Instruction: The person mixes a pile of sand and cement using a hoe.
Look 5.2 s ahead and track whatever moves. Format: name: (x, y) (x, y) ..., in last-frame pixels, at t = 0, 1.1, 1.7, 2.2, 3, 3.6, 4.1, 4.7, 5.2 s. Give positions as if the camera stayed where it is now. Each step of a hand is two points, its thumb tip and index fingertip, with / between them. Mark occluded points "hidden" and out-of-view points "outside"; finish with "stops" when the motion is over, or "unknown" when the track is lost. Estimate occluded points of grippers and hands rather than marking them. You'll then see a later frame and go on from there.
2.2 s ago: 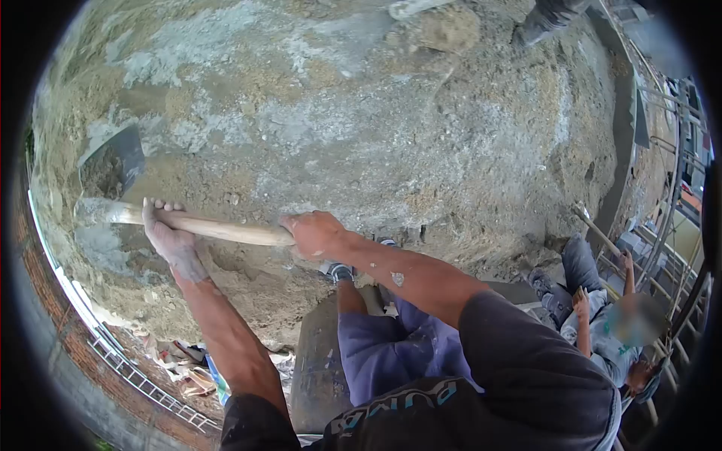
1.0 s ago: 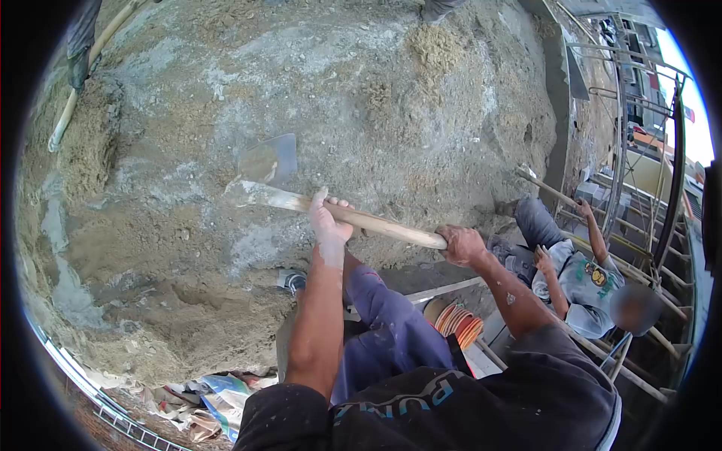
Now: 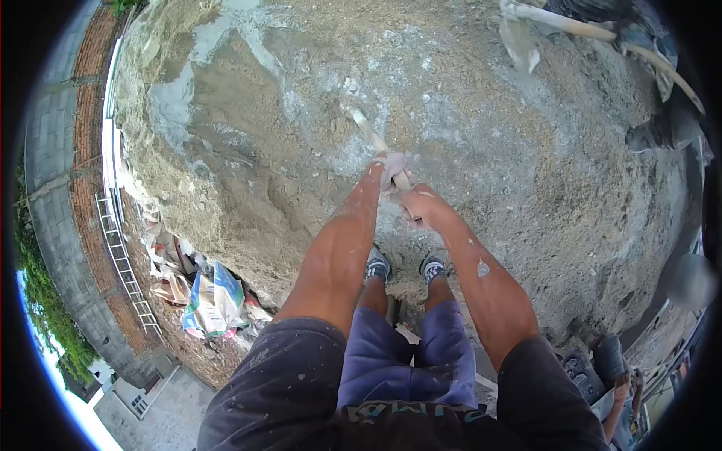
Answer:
wooden-handled hoe: (375, 139) (242, 136) (307, 114) (415, 161) (316, 168) (366, 201) (541, 255) (289, 153) (377, 201)
left hand: (405, 163)/(405, 163) (247, 118)/(248, 124) (332, 130)/(335, 137) (448, 167)/(445, 170) (336, 161)/(334, 171) (395, 203)/(398, 211) (563, 269)/(557, 277) (315, 167)/(315, 177) (399, 209)/(398, 214)
right hand: (391, 198)/(400, 204) (348, 237)/(361, 213) (336, 169)/(346, 169) (454, 230)/(464, 236) (395, 279)/(408, 251) (381, 243)/(391, 250) (528, 395)/(533, 391) (328, 244)/(346, 231) (394, 247)/(403, 252)

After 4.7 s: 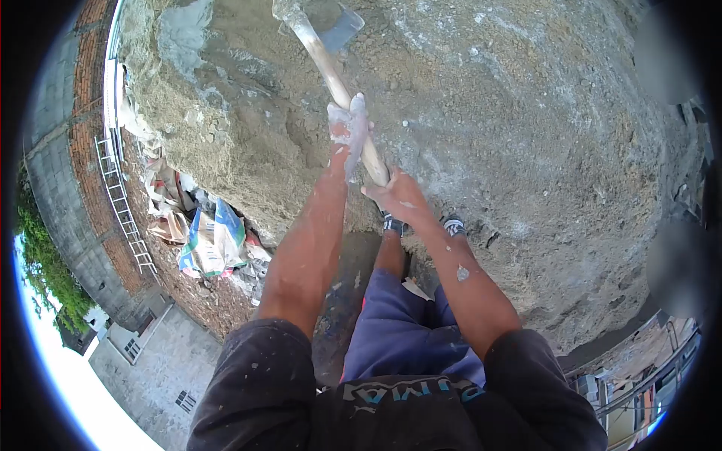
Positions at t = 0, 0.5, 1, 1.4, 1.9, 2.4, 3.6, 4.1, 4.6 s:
wooden-handled hoe: (332, 79) (423, 147) (574, 270) (406, 290) (272, 251) (288, 282) (202, 295) (76, 218) (160, 73)
left hand: (361, 99)/(357, 110) (439, 159)/(436, 165) (596, 243)/(589, 254) (343, 161)/(343, 187) (246, 251)/(244, 264) (245, 258)/(245, 270) (212, 258)/(211, 268) (61, 216)/(65, 220) (184, 56)/(189, 60)
right hand: (368, 187)/(386, 175) (441, 201)/(450, 208) (557, 372)/(564, 363) (481, 410)/(501, 381) (493, 356)/(492, 352) (473, 385)/(475, 382) (199, 368)/(187, 305) (153, 155)/(154, 126) (214, 64)/(224, 53)

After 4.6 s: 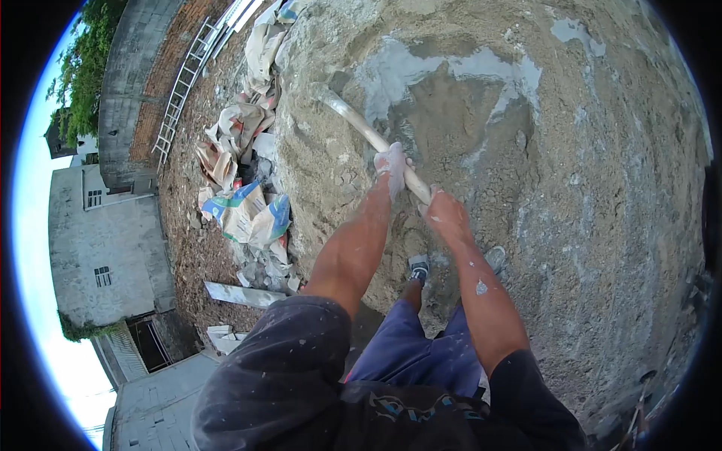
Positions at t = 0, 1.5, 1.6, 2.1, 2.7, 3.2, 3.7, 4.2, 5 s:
wooden-handled hoe: (370, 135) (404, 200) (423, 195) (438, 178) (466, 198) (468, 204) (454, 192) (503, 351) (370, 93)
left hand: (399, 142)/(399, 150) (428, 200)/(428, 209) (450, 200)/(449, 207) (477, 206)/(472, 210) (474, 218)/(471, 226) (447, 203)/(443, 214) (459, 206)/(455, 212) (515, 329)/(511, 332) (371, 67)/(369, 75)
right hand: (426, 204)/(435, 196) (482, 234)/(481, 229) (497, 239)/(495, 233) (493, 264)/(500, 254) (478, 263)/(488, 260) (467, 261)/(478, 261) (437, 254)/(447, 253) (477, 422)/(485, 415) (410, 199)/(415, 187)

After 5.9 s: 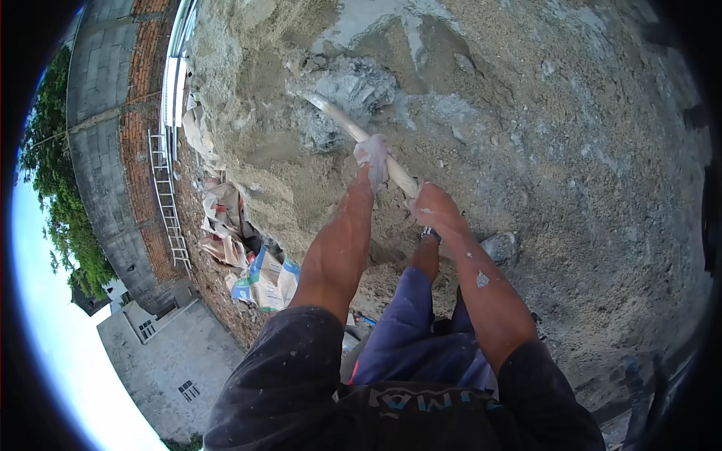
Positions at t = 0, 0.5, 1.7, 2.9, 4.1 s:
wooden-handled hoe: (357, 133) (475, 174) (386, 142) (315, 125) (562, 316)
left hand: (382, 138)/(381, 141) (502, 187)/(500, 193) (412, 154)/(411, 160) (348, 133)/(344, 142) (581, 332)/(573, 337)
right hand: (414, 203)/(424, 195) (518, 260)/(528, 249) (433, 219)/(446, 213) (392, 260)/(403, 257) (519, 435)/(533, 431)

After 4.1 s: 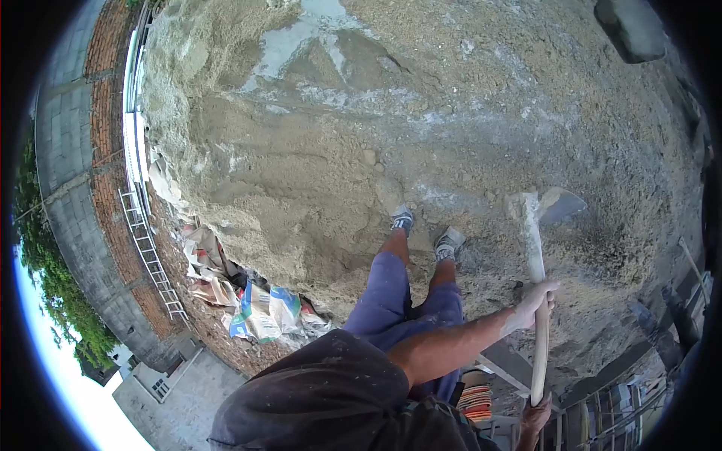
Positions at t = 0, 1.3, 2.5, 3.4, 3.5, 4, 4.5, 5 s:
wooden-handled hoe: (538, 275) (394, 150) (245, 103) (331, 115) (346, 125) (420, 154) (557, 280) (278, 144)
left hand: (558, 285)/(551, 291) (410, 148)/(406, 150) (238, 68)/(236, 79) (352, 122)/(355, 126) (366, 132)/(368, 135) (424, 150)/(426, 152) (574, 291)/(567, 295) (284, 129)/(286, 137)
right hand: (532, 400)/(546, 393) (425, 224)/(440, 216) (361, 211)/(371, 187) (372, 198)/(388, 189) (382, 205)/(398, 197) (461, 229)/(469, 222) (510, 398)/(527, 391) (389, 240)/(398, 220)

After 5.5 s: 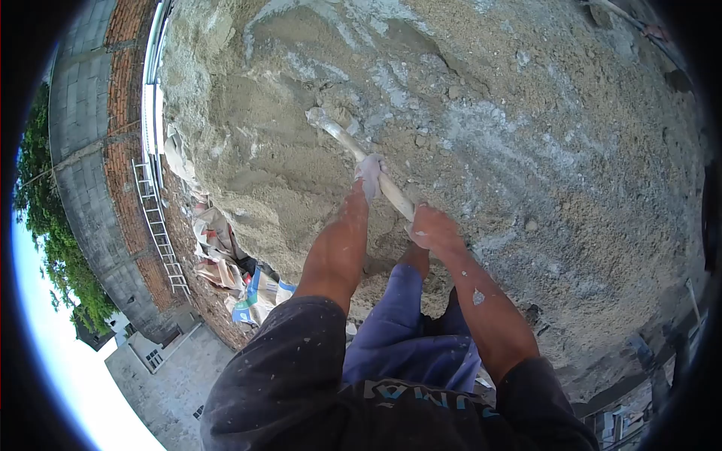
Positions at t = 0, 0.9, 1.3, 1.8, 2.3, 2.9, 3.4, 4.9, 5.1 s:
wooden-handled hoe: (358, 153) (572, 330) (359, 176) (427, 188) (545, 233) (459, 224) (438, 192) (381, 238) (323, 183)
left hand: (379, 155)/(379, 161) (588, 320)/(583, 321) (369, 166)/(372, 174) (440, 188)/(442, 193) (557, 227)/(549, 229) (481, 224)/(472, 233) (456, 209)/(454, 220) (343, 168)/(344, 180) (336, 171)/(336, 182)
right hand: (414, 226)/(424, 214) (577, 432)/(588, 424) (440, 272)/(449, 249) (466, 259)/(473, 258) (562, 354)/(564, 349) (485, 361)/(503, 348) (465, 275)/(471, 269) (444, 316)/(443, 309) (391, 251)/(389, 242)

